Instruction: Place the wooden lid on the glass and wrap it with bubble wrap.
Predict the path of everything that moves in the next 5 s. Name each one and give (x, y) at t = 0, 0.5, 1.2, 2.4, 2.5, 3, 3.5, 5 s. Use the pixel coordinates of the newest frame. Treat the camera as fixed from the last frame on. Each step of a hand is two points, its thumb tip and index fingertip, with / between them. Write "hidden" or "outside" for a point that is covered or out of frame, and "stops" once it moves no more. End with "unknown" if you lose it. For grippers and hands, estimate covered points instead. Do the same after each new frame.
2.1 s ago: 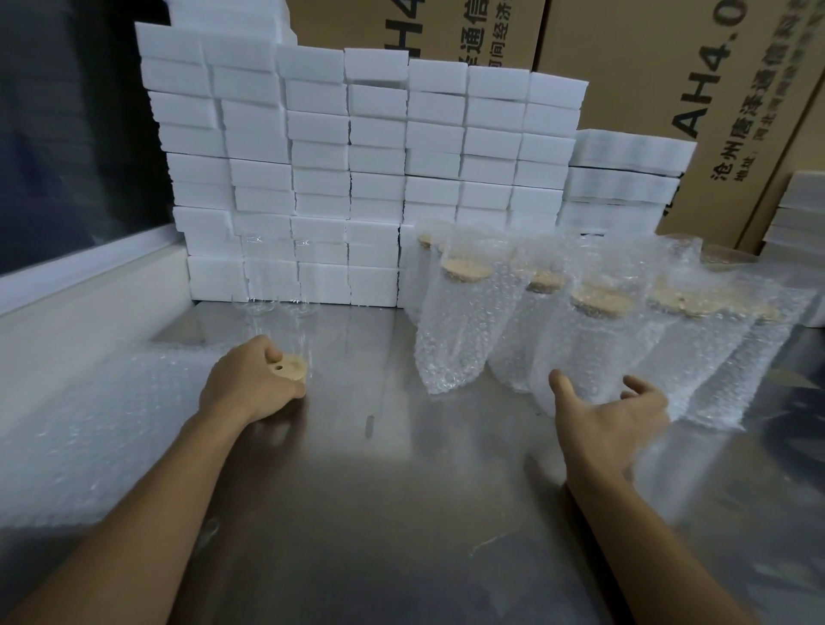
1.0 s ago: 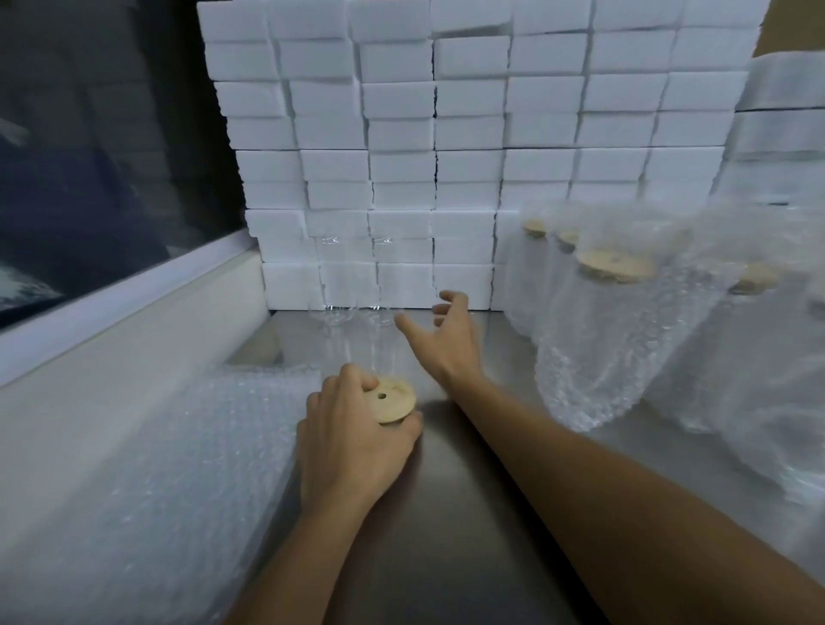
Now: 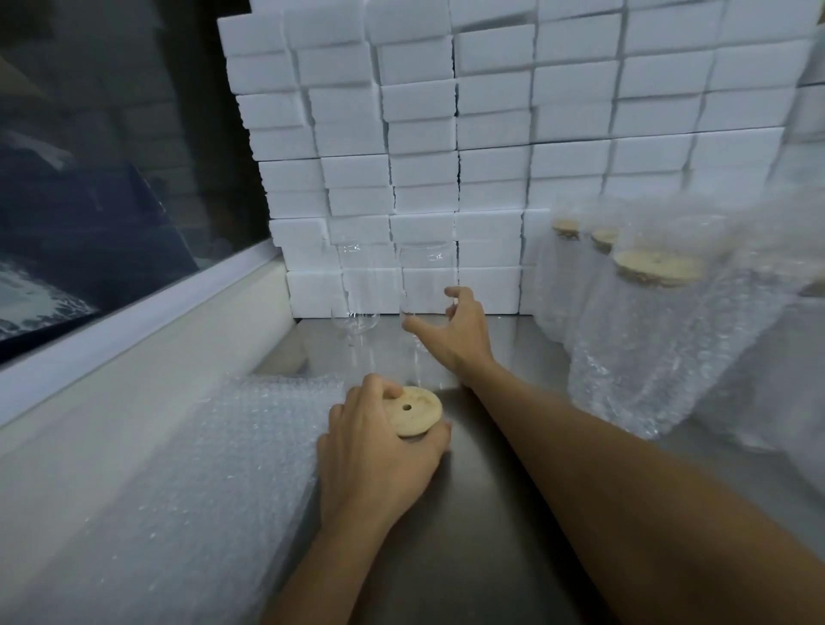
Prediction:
clear drinking glass: (429, 291) (496, 360) (565, 427) (548, 391) (549, 415) (617, 377) (701, 431) (648, 434)
round wooden lid: (409, 410) (408, 417) (484, 267) (599, 262) (601, 268) (679, 287) (727, 290) (629, 311)
bubble wrap bag: (193, 503) (193, 503) (193, 503) (193, 503) (193, 503) (193, 503) (193, 503) (173, 508)
left hand: (452, 416)/(402, 394) (441, 419)/(401, 397) (538, 266)/(422, 198) (589, 417)/(503, 295) (603, 426)/(527, 324) (637, 451)/(553, 303) (722, 454)/(606, 326) (307, 413)/(298, 412)
right hand: (405, 319)/(444, 290) (464, 404)/(511, 350) (531, 326)/(540, 200) (591, 268)/(552, 229) (595, 266)/(553, 234) (611, 244)/(592, 276) (661, 229)/(634, 246) (548, 345)/(619, 278)

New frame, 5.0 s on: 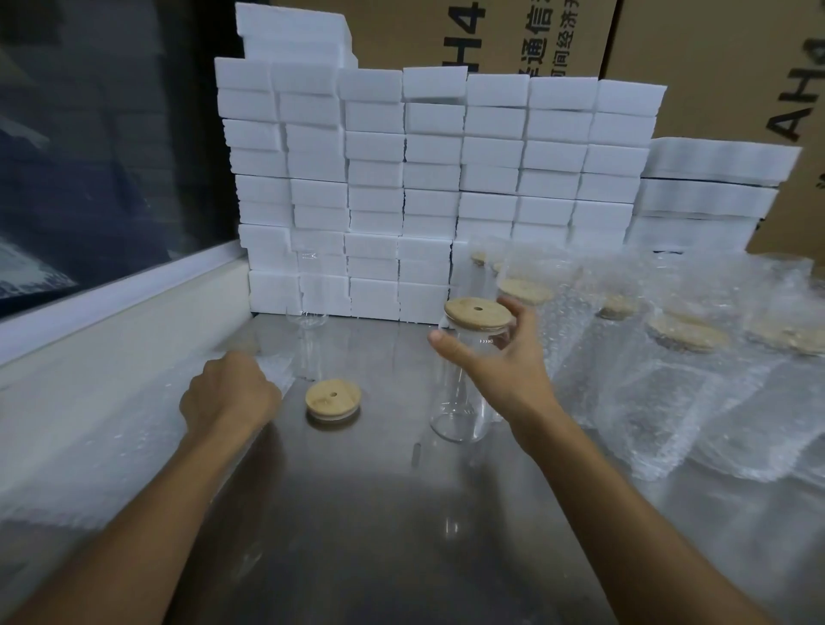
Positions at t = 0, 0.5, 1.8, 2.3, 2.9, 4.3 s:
bubble wrap bag: (142, 438) (383, 234) (347, 389) (354, 396) (369, 397) (365, 366)
left hand: (257, 381)/(249, 381) (394, 274)/(399, 277) (409, 323)/(392, 313) (394, 335)/(402, 328) (395, 358)/(408, 338) (350, 378)/(364, 337)
right hand: (431, 333)/(489, 295) (482, 237)/(448, 285) (394, 350)/(378, 358) (394, 348)/(382, 361) (389, 322)/(374, 357) (424, 348)/(487, 303)

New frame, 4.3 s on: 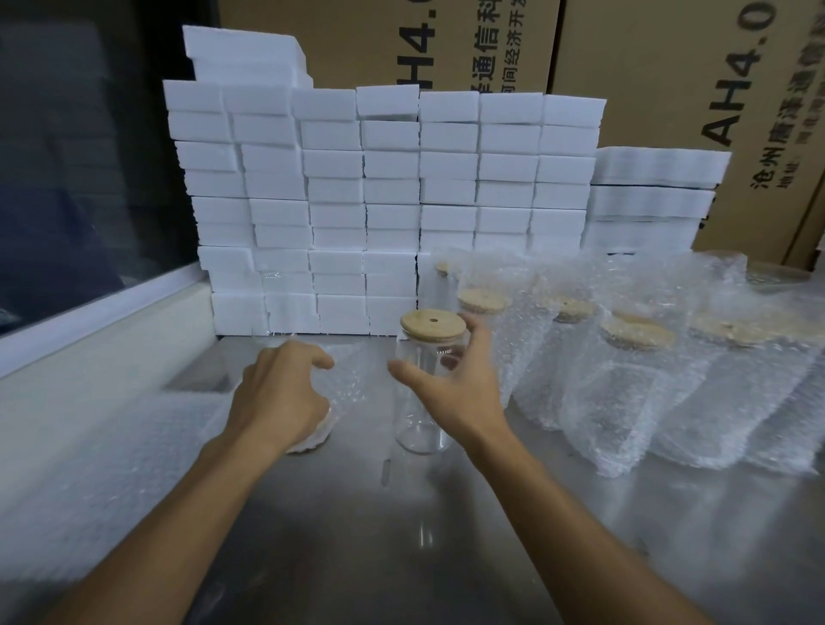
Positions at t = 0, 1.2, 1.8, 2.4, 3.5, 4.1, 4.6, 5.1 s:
clear drinking glass: (427, 389) (419, 317) (385, 333) (371, 347) hidden (403, 395) stops
round wooden lid: (433, 323) (491, 268) (410, 282) (396, 300) (396, 352) (385, 355) (388, 351) (387, 340)
bubble wrap bag: (327, 387) (360, 399) (363, 406) (371, 417) (407, 417) (408, 395) stops
left hand: (315, 399)/(328, 356) (372, 398)/(362, 324) (362, 398)/(348, 321) (362, 390)/(351, 318) (391, 374)/(410, 303) (334, 306)/(368, 302) (381, 327)/(372, 341) (349, 304)/(341, 310)
right hand: (387, 364)/(448, 314) (399, 301)/(399, 298) (344, 384)/(370, 319) (381, 323)/(358, 319) (382, 358)/(415, 348) (437, 298)/(455, 334) (454, 286)/(457, 311) (421, 277)/(437, 298)

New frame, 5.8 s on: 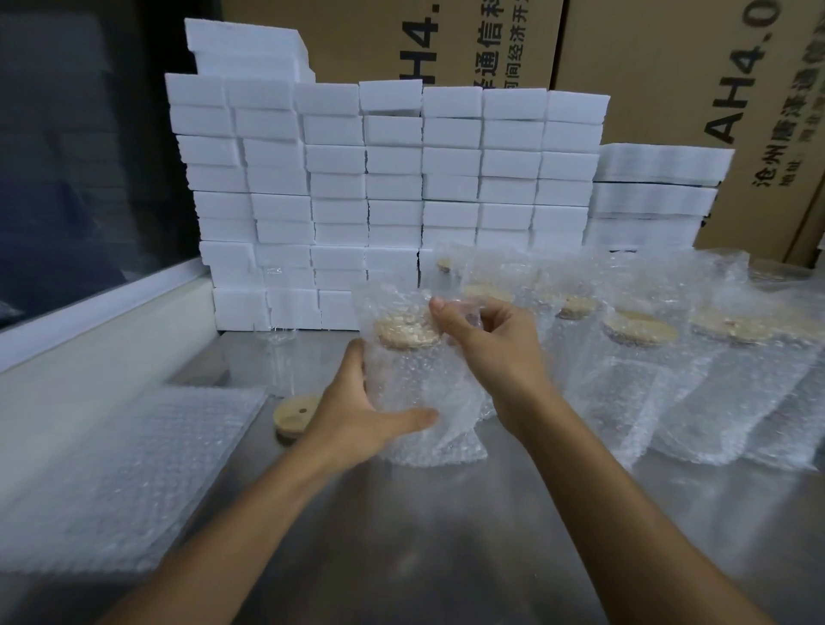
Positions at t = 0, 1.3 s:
clear drinking glass: (418, 387) (526, 376)
round wooden lid: (407, 330) (535, 315)
bubble wrap bag: (421, 384) (523, 380)
left hand: (446, 414)/(398, 343) (418, 446)/(422, 420)
right hand: (431, 300)/(435, 321) (506, 401)/(567, 377)

